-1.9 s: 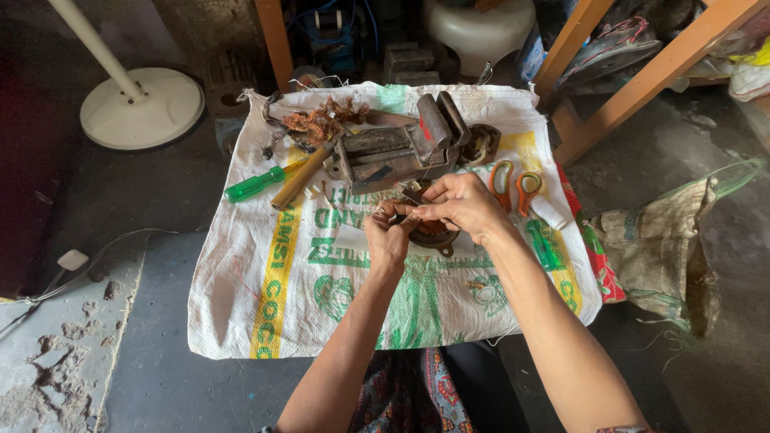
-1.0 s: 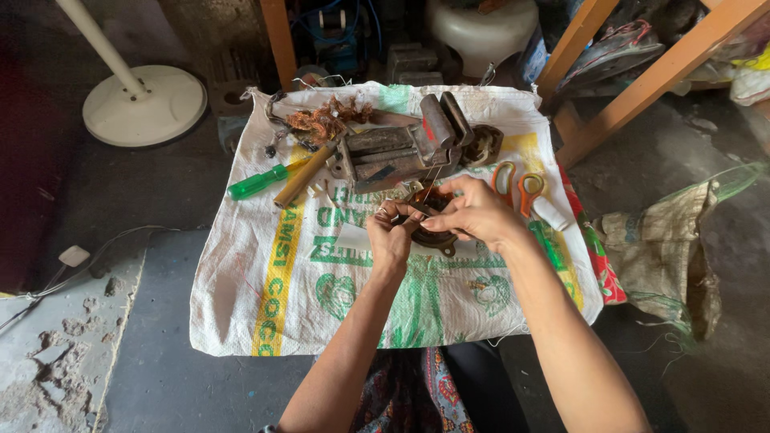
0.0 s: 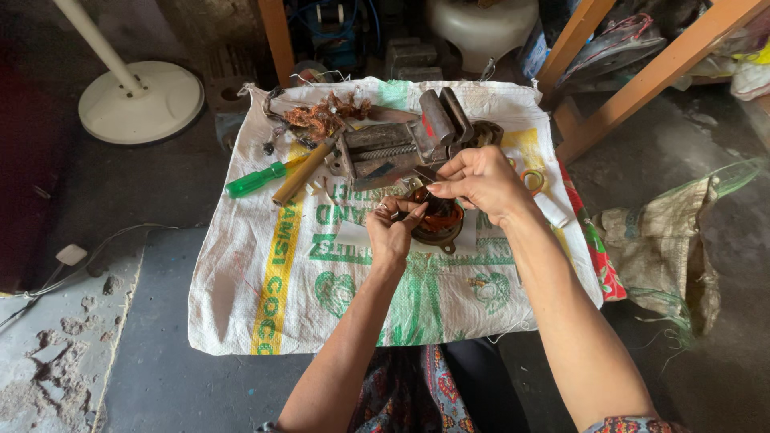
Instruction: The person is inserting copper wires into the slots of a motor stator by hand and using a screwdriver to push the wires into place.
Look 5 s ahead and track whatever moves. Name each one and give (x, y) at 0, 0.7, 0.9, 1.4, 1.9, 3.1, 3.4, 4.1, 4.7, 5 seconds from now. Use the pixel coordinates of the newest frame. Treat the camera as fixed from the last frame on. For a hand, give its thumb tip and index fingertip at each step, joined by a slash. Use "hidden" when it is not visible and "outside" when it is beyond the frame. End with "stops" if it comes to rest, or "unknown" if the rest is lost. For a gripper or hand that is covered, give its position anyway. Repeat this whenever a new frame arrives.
flat dark metal blade: (431, 176) (439, 188) (433, 188) (420, 188) (437, 166) (468, 213) (422, 203) (414, 204) (463, 136) (420, 204)
thin copper lead wire: (427, 196) (427, 196) (426, 199) (418, 201) (429, 193) (417, 207) (414, 210) (416, 209) (426, 198) (419, 208)
right hand: (433, 189)/(441, 178) (439, 190)/(433, 177) (434, 196)/(425, 175) (420, 202)/(423, 185) (431, 178)/(433, 161) (423, 195)/(443, 195) (421, 208)/(436, 196) (419, 201)/(430, 198) (461, 141)/(473, 137) (422, 210)/(437, 200)

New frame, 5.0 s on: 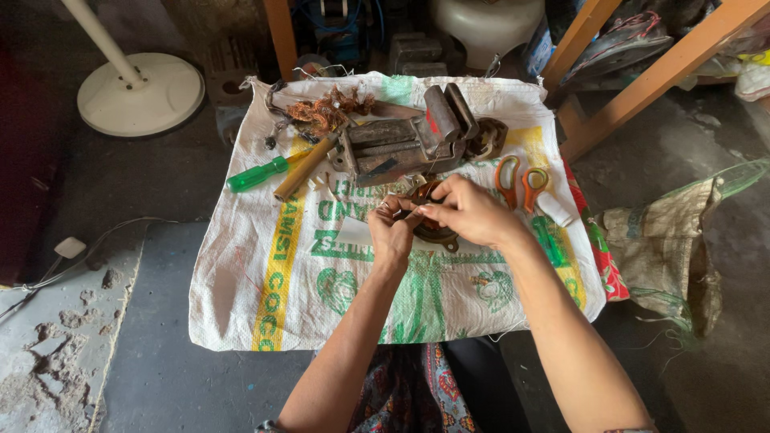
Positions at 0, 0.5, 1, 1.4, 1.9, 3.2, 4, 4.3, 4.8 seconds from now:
flat dark metal blade: (421, 203) (420, 192) (442, 159) (440, 179) (444, 194) (420, 187) (423, 191) (435, 179) (433, 195)
thin copper lead wire: (420, 207) (421, 203) (428, 194) (428, 192) (432, 194) (419, 199) (420, 203) (428, 194) (429, 193)
right hand: (423, 210)/(438, 199) (418, 196)/(428, 199) (439, 170)/(446, 171) (441, 186)/(450, 179) (442, 201)/(450, 196) (418, 196)/(428, 197) (421, 199)/(427, 198) (432, 185)/(437, 186) (427, 202)/(439, 185)

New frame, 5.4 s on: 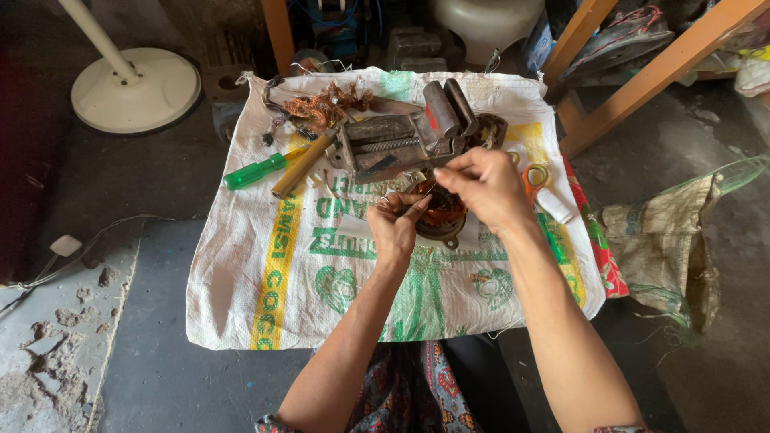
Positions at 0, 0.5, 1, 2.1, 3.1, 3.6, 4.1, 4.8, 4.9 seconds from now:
flat dark metal blade: (440, 172) (457, 192) (438, 189) (450, 158) (430, 186) (470, 135) (443, 188) (425, 190) (421, 191)
thin copper lead wire: (431, 189) (431, 186) (432, 190) (433, 191) (427, 199) (432, 191) (428, 196) (418, 202) (416, 202)
right hand: (439, 175)/(448, 171) (450, 184)/(445, 186) (436, 189)/(426, 171) (445, 168)/(448, 151) (422, 194)/(426, 177) (465, 150)/(472, 127) (434, 195)/(446, 183) (421, 201)/(435, 186) (418, 204)/(433, 183)

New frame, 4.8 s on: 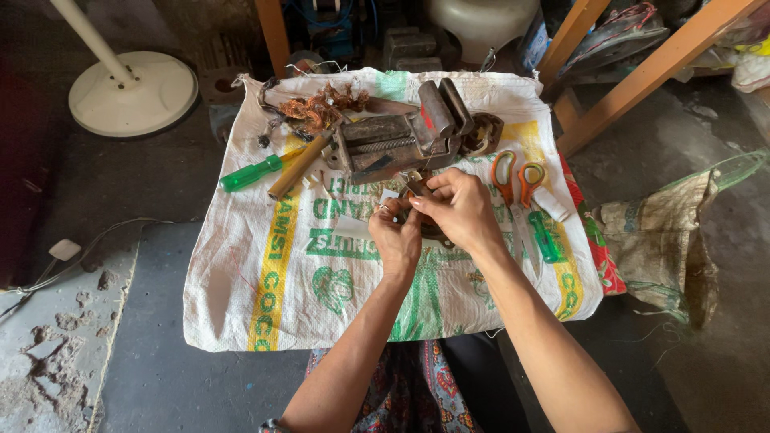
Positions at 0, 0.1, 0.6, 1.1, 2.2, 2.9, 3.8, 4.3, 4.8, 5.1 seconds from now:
flat dark metal blade: (420, 190) (415, 192) (417, 192) (437, 169) (424, 185) (428, 194) (427, 192) (424, 193) (433, 183) (461, 160)
thin copper lead wire: (414, 202) (411, 202) (414, 202) (429, 191) (423, 198) (423, 200) (423, 199) (420, 201) (427, 195) (430, 190)
right hand: (416, 201)/(431, 186) (414, 204)/(428, 183) (416, 201)/(424, 196) (436, 176)/(441, 172) (423, 196)/(426, 196) (428, 203)/(441, 184) (431, 201)/(440, 184) (424, 202)/(427, 197) (429, 196)/(433, 190) (456, 171)/(464, 156)

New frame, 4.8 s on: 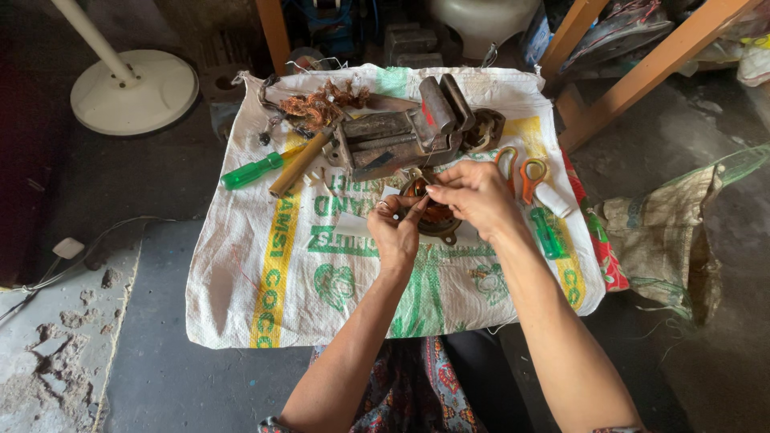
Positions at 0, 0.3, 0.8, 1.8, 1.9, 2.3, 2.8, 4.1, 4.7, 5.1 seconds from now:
flat dark metal blade: (432, 179) (458, 155) (422, 186) (504, 160) (500, 172) (486, 236) stops
thin copper lead wire: (428, 192) (431, 187) (421, 199) (430, 185) (431, 183) (427, 174) stops
left hand: (422, 201)/(420, 203) (423, 201)/(419, 203) (422, 202)/(419, 205) (424, 201)/(420, 202) (424, 198)/(420, 201) (422, 194)/(419, 194) (424, 192)/(419, 189) (431, 187)/(427, 179) stops
right hand: (430, 193)/(434, 187) (457, 168)/(465, 153) (422, 198)/(425, 194) (501, 149)/(505, 144) (486, 163)/(491, 162) (483, 162)/(491, 150) (432, 164)/(428, 158) (439, 177)/(435, 175) (439, 189)/(424, 169) (434, 176)/(436, 170)

